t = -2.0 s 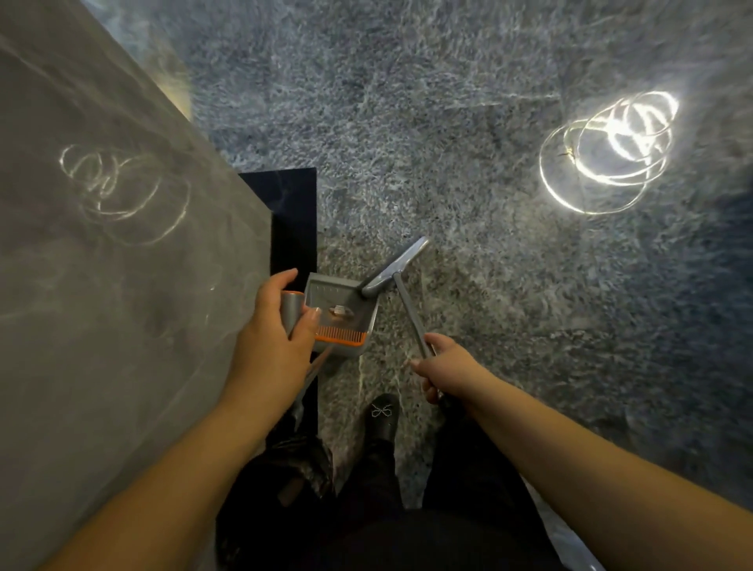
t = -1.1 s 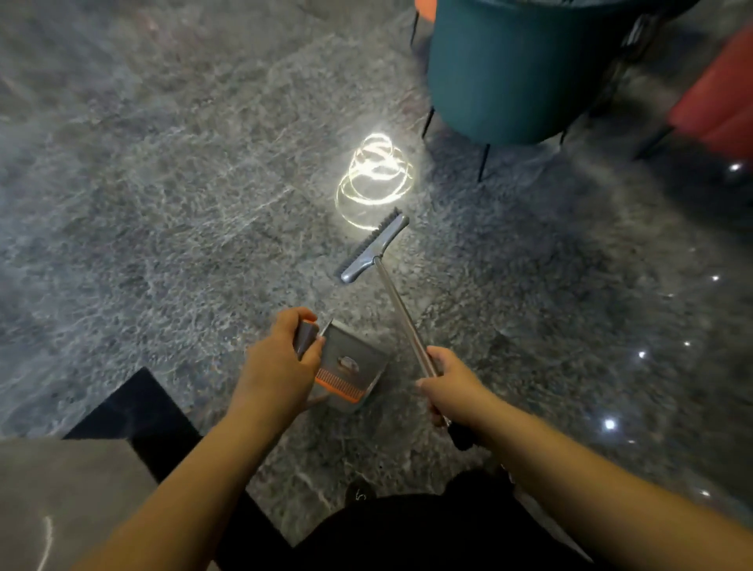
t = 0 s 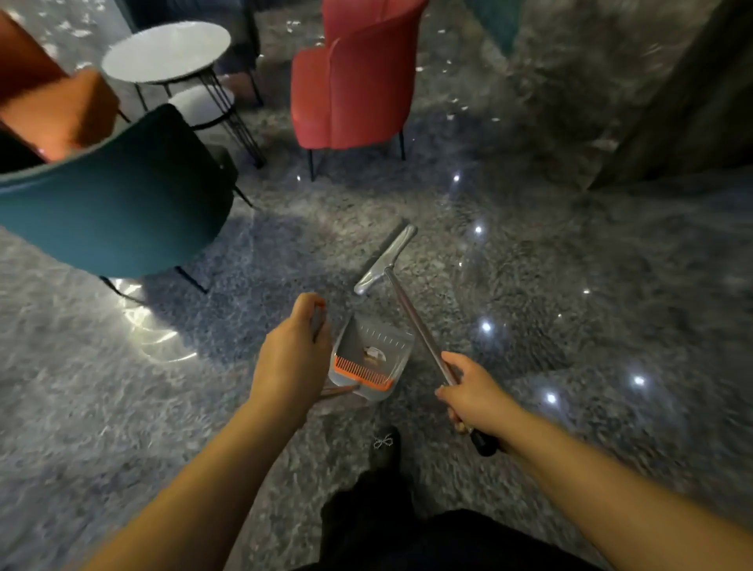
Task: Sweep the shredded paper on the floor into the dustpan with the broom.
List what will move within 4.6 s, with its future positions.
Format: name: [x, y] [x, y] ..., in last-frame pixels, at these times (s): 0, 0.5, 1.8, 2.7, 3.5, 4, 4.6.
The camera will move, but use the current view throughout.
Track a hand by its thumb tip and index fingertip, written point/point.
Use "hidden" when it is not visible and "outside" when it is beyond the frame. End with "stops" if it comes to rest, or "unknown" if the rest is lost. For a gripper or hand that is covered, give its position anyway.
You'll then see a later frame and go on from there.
grey broom with metal handle: [409, 308] [469, 209] [530, 57] outside outside [537, 13] [533, 9]
grey dustpan with orange comb: [369, 359] [432, 220] [504, 29] outside stops
left hand: [325, 319]/[320, 306] [400, 178]/[399, 173] [484, 2]/outside outside outside outside outside
right hand: [437, 389]/[439, 352] [476, 263]/[480, 244] [541, 77]/[542, 79] [564, 15]/[559, 15] [557, 4]/[556, 5] [553, 15]/[550, 16] [542, 16]/[546, 9]

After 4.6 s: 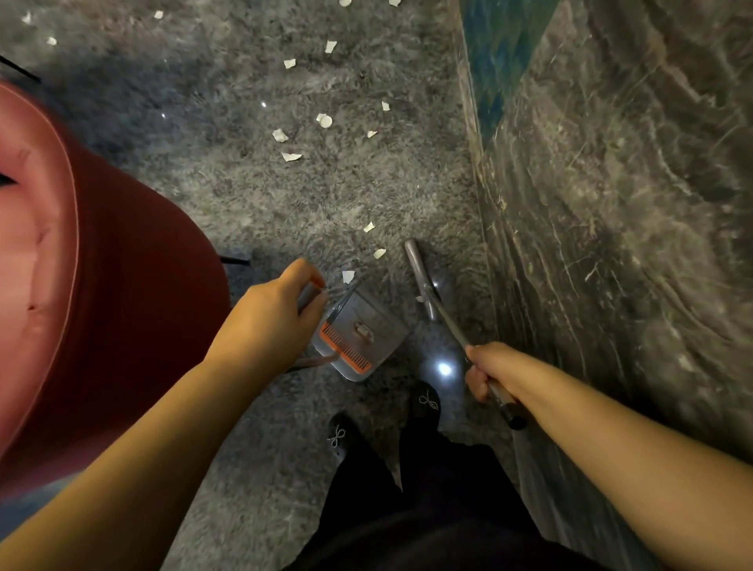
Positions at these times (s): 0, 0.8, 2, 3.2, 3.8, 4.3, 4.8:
grey broom with metal handle: [448, 320] [384, 335] [392, 205] [333, 270] [306, 310] [310, 318] [321, 218]
grey dustpan with orange comb: [359, 334] [294, 372] [275, 242] [231, 325] [226, 336] [221, 339] [228, 217]
left hand: [323, 293]/[318, 286] [248, 319]/[237, 312] [211, 215]/[196, 208] [185, 276]/[166, 272] [180, 298]/[162, 294] [179, 287]/[161, 282] [152, 176]/[136, 169]
right hand: [469, 352]/[470, 371] [421, 389]/[415, 386] [434, 235]/[430, 232] [371, 301]/[368, 291] [367, 345]/[362, 331] [363, 349]/[359, 341] [371, 256]/[366, 248]

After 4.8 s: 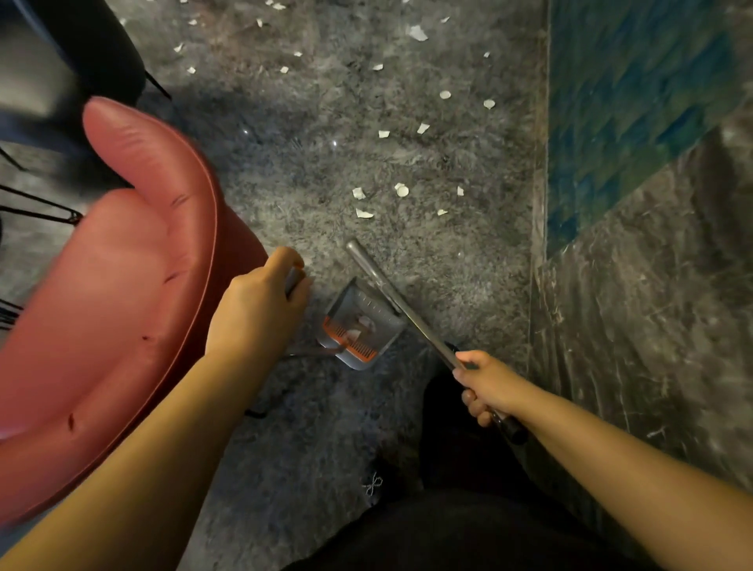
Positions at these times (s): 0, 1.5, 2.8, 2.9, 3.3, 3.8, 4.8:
grey broom with metal handle: [414, 318] [515, 96] [466, 70] [456, 71] [427, 82] [390, 113] [379, 128]
grey dustpan with orange comb: [360, 325] [452, 47] [430, 32] [416, 32] [355, 58] [338, 62] [331, 78]
left hand: [309, 276]/[300, 269] [441, 15]/[431, 13] outside outside [319, 20]/[308, 14] [317, 27]/[304, 25] [298, 49]/[288, 45]
right hand: [454, 369]/[449, 358] [535, 117]/[535, 117] [492, 88]/[488, 87] [483, 86]/[477, 90] [448, 93]/[443, 98] [415, 120]/[410, 123] [425, 131]/[421, 137]

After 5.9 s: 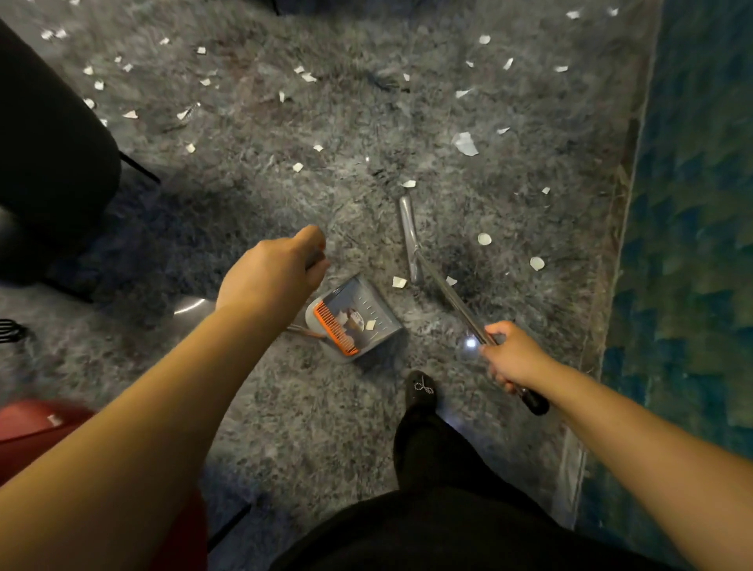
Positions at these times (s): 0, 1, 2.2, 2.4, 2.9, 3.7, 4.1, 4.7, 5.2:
grey broom with metal handle: [452, 297] [396, 243] [496, 227] [489, 217] [534, 187] [631, 189] [567, 154] [557, 122] [636, 98]
grey dustpan with orange comb: [353, 318] [343, 209] [457, 163] [455, 158] [471, 130] [553, 83] [548, 72] [527, 61] [605, 12]
round white paper scrap: [538, 264] [538, 264] [538, 264] [538, 264] [538, 264] [538, 264] [476, 247] hidden hidden
left hand: [324, 257]/[307, 253] [335, 141]/[326, 134] [480, 105]/[472, 95] [477, 99]/[469, 89] [490, 67]/[484, 56] [582, 23]/[579, 14] [583, 17]/[579, 10] [536, 15]/[534, 2] outside
right hand: [478, 344]/[481, 328] [429, 283]/[432, 276] [516, 270]/[515, 267] [513, 262]/[516, 257] [536, 232]/[543, 230] [635, 221]/[637, 226] [591, 191]/[586, 192] [574, 161]/[575, 158] [649, 127]/[649, 131]

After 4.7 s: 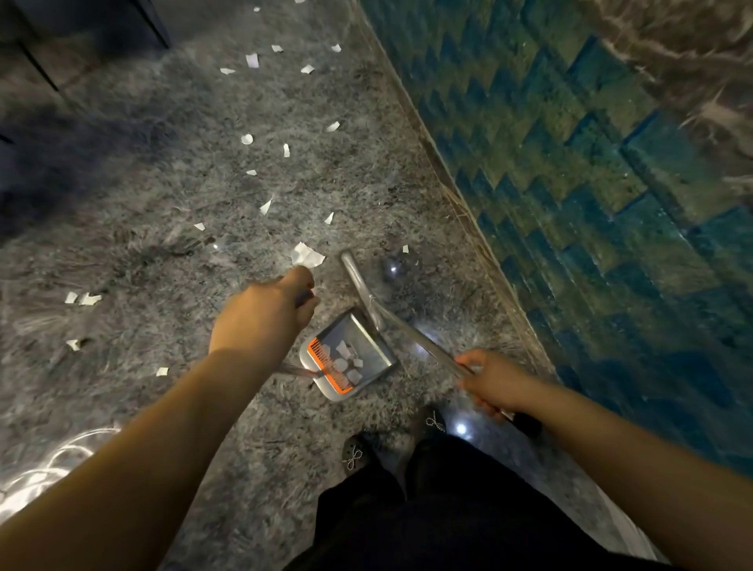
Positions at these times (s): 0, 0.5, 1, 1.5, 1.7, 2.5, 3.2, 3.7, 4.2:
grey broom with metal handle: [409, 331] [453, 241] [478, 179] [440, 191] [428, 190] [299, 270] [249, 330] [274, 237] [317, 136]
grey dustpan with orange comb: [347, 356] [383, 242] [416, 174] [410, 168] [399, 175] [238, 336] [188, 385] [196, 288] [223, 179]
left hand: [317, 298]/[304, 285] [349, 197]/[335, 190] [392, 123]/[380, 119] [384, 119]/[373, 116] [370, 128]/[358, 121] [153, 306]/[131, 310] [103, 350]/[83, 360] [127, 256]/[109, 261] [169, 134]/[154, 135]
right hand: [461, 380]/[455, 362] [489, 275]/[487, 266] [510, 201]/[505, 195] [484, 203]/[474, 202] [476, 203]/[465, 201] [346, 275]/[337, 268] [296, 308]/[292, 302] [317, 244]/[312, 238] [352, 145]/[352, 147]

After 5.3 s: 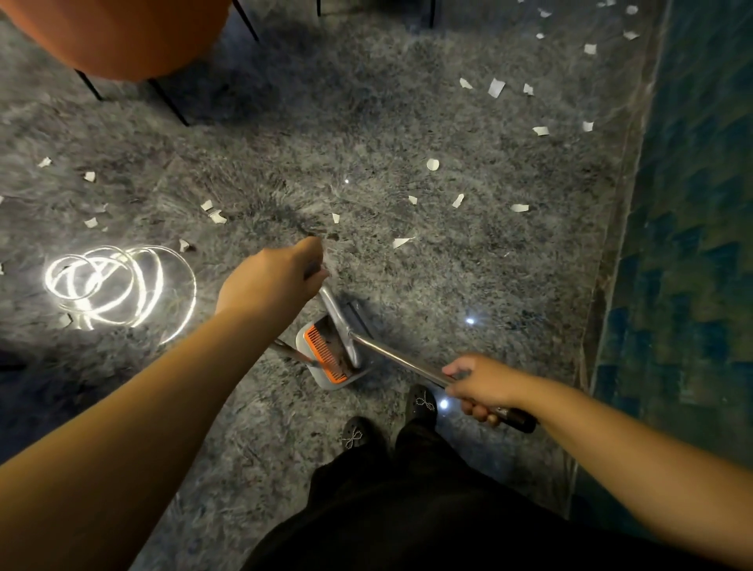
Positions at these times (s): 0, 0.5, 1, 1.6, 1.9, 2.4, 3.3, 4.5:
grey broom with metal handle: [394, 356] [412, 307] [464, 197] [430, 186] [420, 182] [445, 140] [431, 102] [372, 125]
grey dustpan with orange comb: [335, 347] [334, 298] [375, 187] [381, 154] [369, 153] [370, 111] [395, 57] [306, 122]
left hand: [325, 268]/[310, 263] [296, 234]/[282, 225] [364, 116]/[353, 110] [373, 80]/[361, 73] [355, 78]/[341, 72] [347, 41]/[337, 36] outside [254, 64]/[239, 65]
right hand: [447, 388]/[440, 369] [450, 350]/[449, 333] [495, 227]/[496, 217] [475, 203]/[469, 198] [469, 203]/[460, 197] [470, 168]/[473, 162] [472, 113]/[465, 115] [402, 126]/[396, 126]

